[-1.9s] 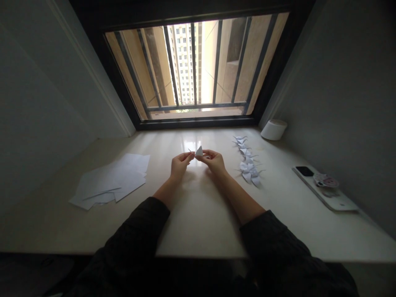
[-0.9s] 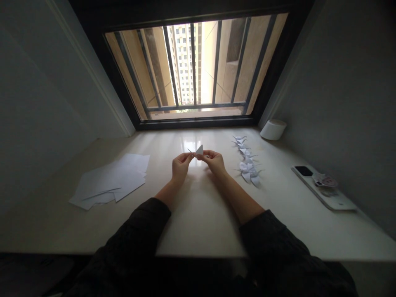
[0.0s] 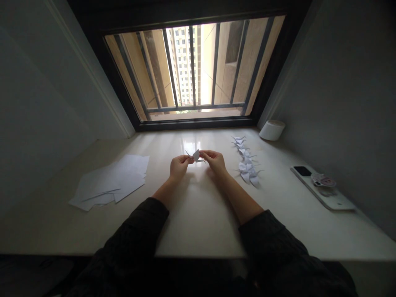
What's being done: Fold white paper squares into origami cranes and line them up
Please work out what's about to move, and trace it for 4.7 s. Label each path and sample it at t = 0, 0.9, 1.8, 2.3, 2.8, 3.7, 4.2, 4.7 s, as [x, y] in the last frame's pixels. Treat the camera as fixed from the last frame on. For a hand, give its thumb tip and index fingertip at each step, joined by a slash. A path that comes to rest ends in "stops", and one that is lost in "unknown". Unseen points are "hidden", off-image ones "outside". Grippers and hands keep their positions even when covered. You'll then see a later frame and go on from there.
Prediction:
left hand: [194, 158]/[194, 160] [200, 160]/[198, 155] [196, 156]/[193, 160] [194, 156]/[195, 162] [193, 154]/[195, 163] [190, 151]/[191, 159] [187, 152]/[189, 161] [201, 162]/[196, 159]
right hand: [200, 153]/[199, 153] [198, 155]/[196, 155] [198, 154]/[197, 156] [197, 154]/[197, 159] [197, 155]/[196, 162] [203, 151]/[199, 159] [202, 152]/[200, 149] [204, 154]/[199, 148]

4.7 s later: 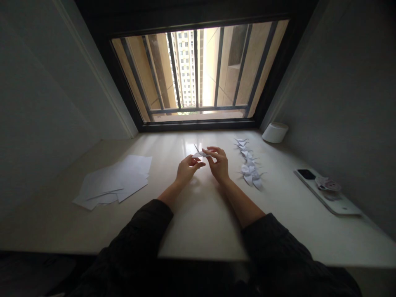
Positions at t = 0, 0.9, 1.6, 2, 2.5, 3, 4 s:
white origami crane: [200, 154] [203, 160] [205, 163] [205, 163] [204, 163] [198, 158] [198, 160]
left hand: [204, 163]/[199, 161] [203, 163]/[200, 159] [204, 163]/[204, 160] [204, 163]/[204, 159] [202, 163]/[204, 158] [197, 158]/[196, 153] [196, 160]/[197, 154]
right hand: [207, 155]/[203, 149] [201, 159]/[200, 153] [204, 158]/[201, 154] [206, 158]/[203, 157] [206, 160]/[205, 162] [202, 159]/[200, 162] [196, 160]/[196, 167]

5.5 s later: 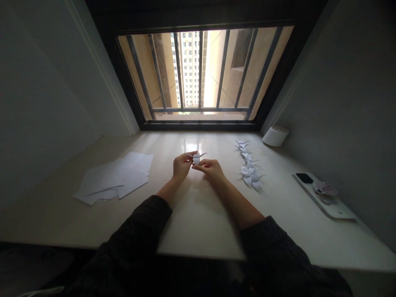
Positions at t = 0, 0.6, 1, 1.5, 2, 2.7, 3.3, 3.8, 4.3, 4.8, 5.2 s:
white origami crane: [197, 159] [196, 159] [196, 159] [197, 161] [214, 153] [241, 138] stops
left hand: [196, 158]/[197, 152] [195, 157]/[194, 149] [195, 158]/[196, 151] [195, 160]/[198, 153] [200, 162]/[193, 146] [202, 165]/[201, 155] [202, 165]/[201, 156] [203, 166]/[204, 160] [193, 163]/[193, 161] [127, 172]/[105, 171] [125, 176]/[102, 168]
right hand: [194, 167]/[196, 168] [201, 162]/[201, 158] [207, 156]/[206, 154] [207, 157]/[206, 155] [225, 149]/[225, 148] [248, 135]/[246, 134] [247, 136]/[246, 133] [246, 142]/[243, 140] [201, 181]/[197, 178] stops

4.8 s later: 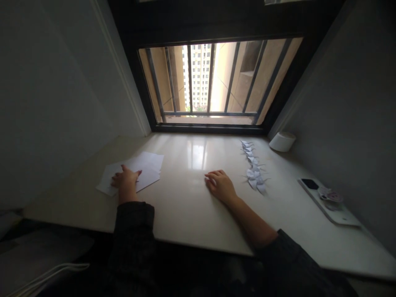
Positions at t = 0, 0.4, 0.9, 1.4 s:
white paper square: [119, 176] [119, 174] [193, 141] [205, 154]
left hand: [142, 169]/[123, 166] [140, 171]/[121, 164] [186, 142]/[184, 142] [199, 157]/[196, 154]
right hand: [208, 180]/[205, 176] [209, 179]/[206, 175] [201, 166]/[207, 151] [209, 165]/[212, 154]

